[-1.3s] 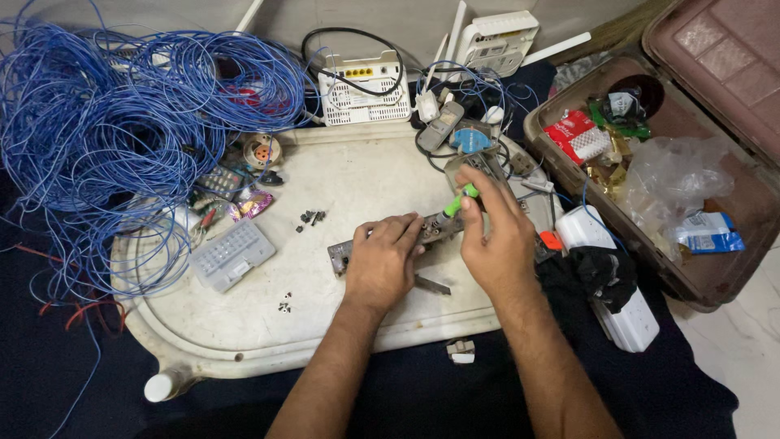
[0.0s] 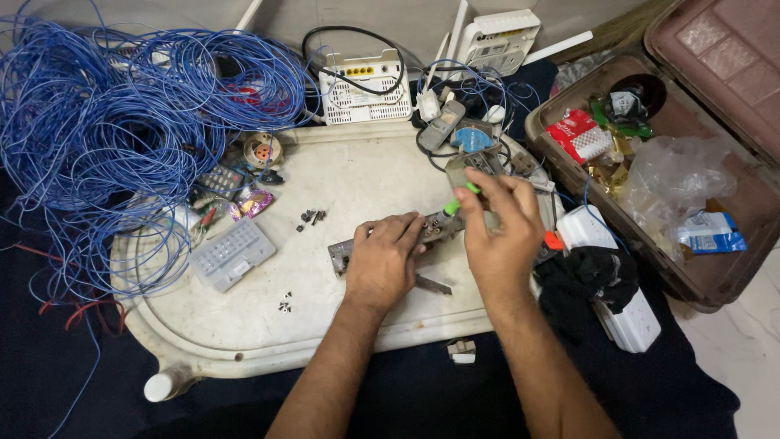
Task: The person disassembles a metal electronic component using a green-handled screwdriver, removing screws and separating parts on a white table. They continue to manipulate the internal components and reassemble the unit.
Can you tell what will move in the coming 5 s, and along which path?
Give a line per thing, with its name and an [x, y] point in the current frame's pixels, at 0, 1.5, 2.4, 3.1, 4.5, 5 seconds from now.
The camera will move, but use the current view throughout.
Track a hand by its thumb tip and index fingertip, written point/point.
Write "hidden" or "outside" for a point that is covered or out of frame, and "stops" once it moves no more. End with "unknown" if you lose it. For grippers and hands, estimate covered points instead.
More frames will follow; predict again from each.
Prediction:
green-handled screwdriver: [457, 202] [465, 202] [468, 198] [480, 196] [468, 199] [466, 200]
right hand: [462, 193]/[471, 171] [472, 194]/[479, 165] [457, 202]/[467, 174] [487, 191]/[499, 159] [463, 198]/[480, 169] [460, 198]/[479, 171]

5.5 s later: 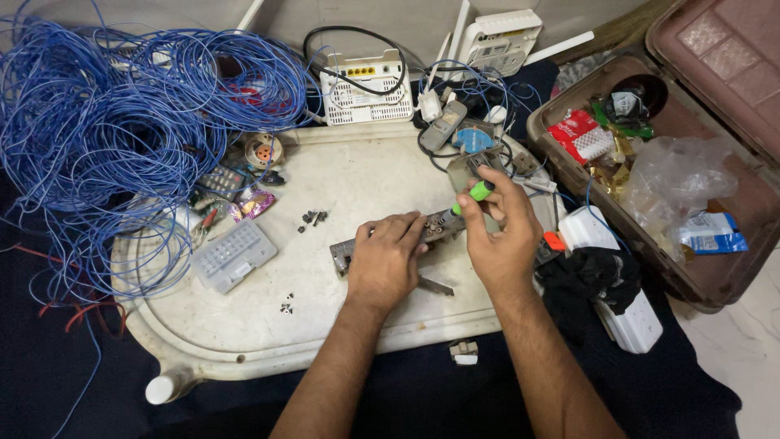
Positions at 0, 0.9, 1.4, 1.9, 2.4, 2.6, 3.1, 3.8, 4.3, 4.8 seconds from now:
green-handled screwdriver: [469, 199] [473, 196] [469, 196] [481, 202] [484, 215] [465, 216] [493, 209] [490, 210] [481, 211] [472, 198]
right hand: [464, 196]/[483, 168] [460, 199]/[480, 164] [455, 205]/[466, 182] [458, 203]/[469, 185] [456, 218]/[454, 210] [456, 217]/[452, 206] [476, 197]/[468, 204] [466, 200]/[467, 210] [456, 204]/[461, 206] [452, 210]/[478, 166]

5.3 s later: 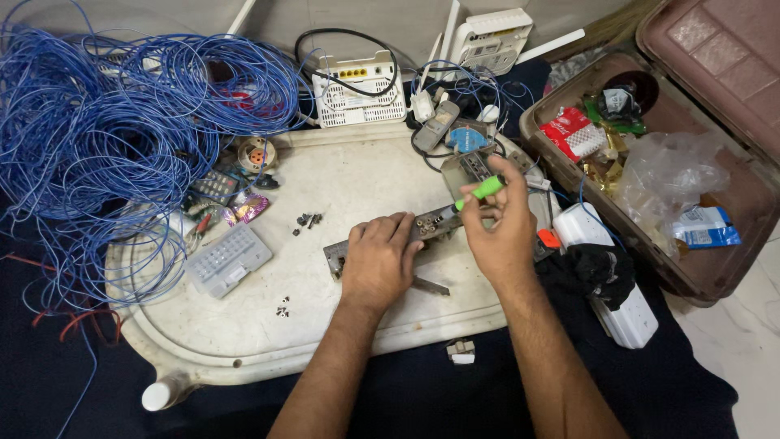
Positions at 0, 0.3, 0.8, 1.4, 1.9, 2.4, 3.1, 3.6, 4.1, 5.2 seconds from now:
green-handled screwdriver: [475, 195] [477, 196] [483, 200] [486, 200] [449, 211] [352, 275] [338, 282] [333, 280] [372, 244] [437, 227]
open metal electronic unit with circuit board: [399, 239] [399, 239] [398, 239] [398, 238] [369, 211] [375, 212] [375, 212] [375, 212] [375, 212] [376, 234]
left hand: [420, 244]/[409, 214] [419, 244]/[409, 213] [419, 244]/[409, 213] [418, 242]/[407, 210] [365, 238]/[356, 199] [268, 253]/[269, 224] [290, 284]/[291, 287] [265, 287]/[261, 288] [309, 263]/[299, 260] [350, 248]/[335, 212]
right hand: [467, 198]/[488, 163] [466, 198]/[485, 168] [480, 194]/[497, 162] [494, 190]/[508, 163] [462, 204]/[471, 179] [357, 268]/[360, 256] [339, 278]/[340, 276] [339, 276]/[340, 272] [380, 238]/[383, 231] [422, 227]/[431, 217]

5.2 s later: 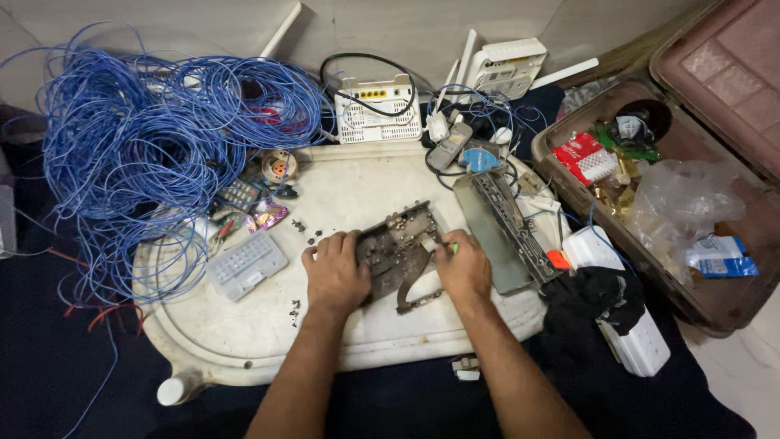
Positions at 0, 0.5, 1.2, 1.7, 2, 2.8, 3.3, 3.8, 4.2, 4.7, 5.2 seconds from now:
green-handled screwdriver: [452, 248] [441, 252] [437, 257] [430, 254] [411, 259] [404, 257] [406, 258] [406, 256] [405, 258] [416, 255] [447, 265]
open metal electronic unit with circuit board: [392, 252] [389, 267] [391, 274] [387, 277] [387, 278] [387, 281] [388, 281] [386, 281] [386, 279] [391, 269] [404, 248]
left hand: [367, 265]/[354, 230] [363, 253]/[362, 248] [384, 243]/[385, 234] [380, 247]/[384, 240] [388, 248]/[384, 241] [386, 247]/[390, 244] [387, 248]/[389, 244] [385, 247]/[389, 246] [385, 255]/[389, 247] [378, 250]/[378, 238] [403, 257]/[399, 223]
right hand: [437, 247]/[446, 238] [421, 245]/[427, 249] [418, 249]/[433, 252] [416, 251]/[425, 244] [401, 254]/[405, 237] [391, 255]/[403, 241] [392, 256]/[402, 244] [392, 255]/[403, 239] [390, 254]/[403, 246] [400, 246]/[410, 231] [425, 226]/[429, 230]

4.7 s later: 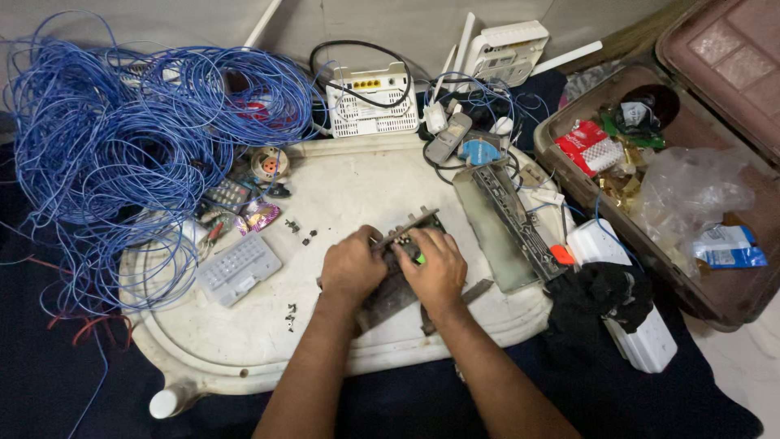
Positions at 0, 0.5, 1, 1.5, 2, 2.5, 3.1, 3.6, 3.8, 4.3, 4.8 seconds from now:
green-handled screwdriver: [418, 257] [450, 267] [459, 265] [463, 275] [462, 271] [474, 276] [468, 273] [466, 272] [464, 267] [468, 267] [480, 271]
open metal electronic unit with circuit board: [391, 272] [404, 250] [411, 254] [410, 256] [414, 256] stops
left hand: [377, 251]/[376, 238] [404, 260]/[400, 224] [422, 265]/[410, 234] [422, 268]/[411, 233] [425, 266]/[413, 234] [421, 267]/[414, 234] [425, 267]/[428, 233] [426, 266]/[431, 234] [426, 267]/[421, 222] [425, 264]/[420, 228] [426, 267]/[416, 229]
right hand: [400, 247]/[411, 232] [427, 226]/[430, 230] [433, 232]/[436, 234] [433, 232]/[442, 233] [434, 231]/[446, 236] [442, 240]/[449, 243] [440, 237]/[448, 239] [439, 232]/[444, 233] [437, 231]/[442, 232] [436, 229]/[440, 233] [459, 230]/[458, 235]

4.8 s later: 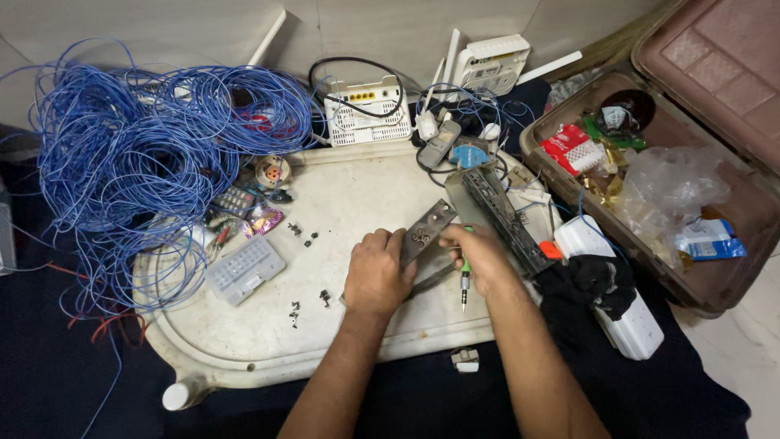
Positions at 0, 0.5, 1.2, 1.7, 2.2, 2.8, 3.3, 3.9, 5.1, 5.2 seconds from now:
green-handled screwdriver: [466, 270] [448, 275] [450, 241] [420, 250] [416, 256] [410, 261] [428, 259] [426, 260] [422, 254] [419, 252]
open metal electronic unit with circuit board: [406, 254] [402, 254] [405, 245] [400, 272] [397, 288] [389, 287] stops
left hand: [412, 265]/[402, 230] [411, 269]/[400, 229] [409, 246]/[395, 225] [394, 245]/[390, 236] [389, 254]/[387, 261] [380, 256]/[379, 260] [371, 259]/[367, 244] [368, 270]/[372, 240] [379, 252]/[366, 231] [377, 247]/[368, 231]
right hand: [445, 231]/[444, 236] [414, 237]/[424, 239] [424, 228]/[428, 214] [401, 248]/[413, 226] [396, 255]/[409, 244] [392, 259]/[400, 245] [412, 260]/[422, 246] [411, 264]/[419, 252] [409, 249]/[418, 249] [407, 245]/[415, 244]

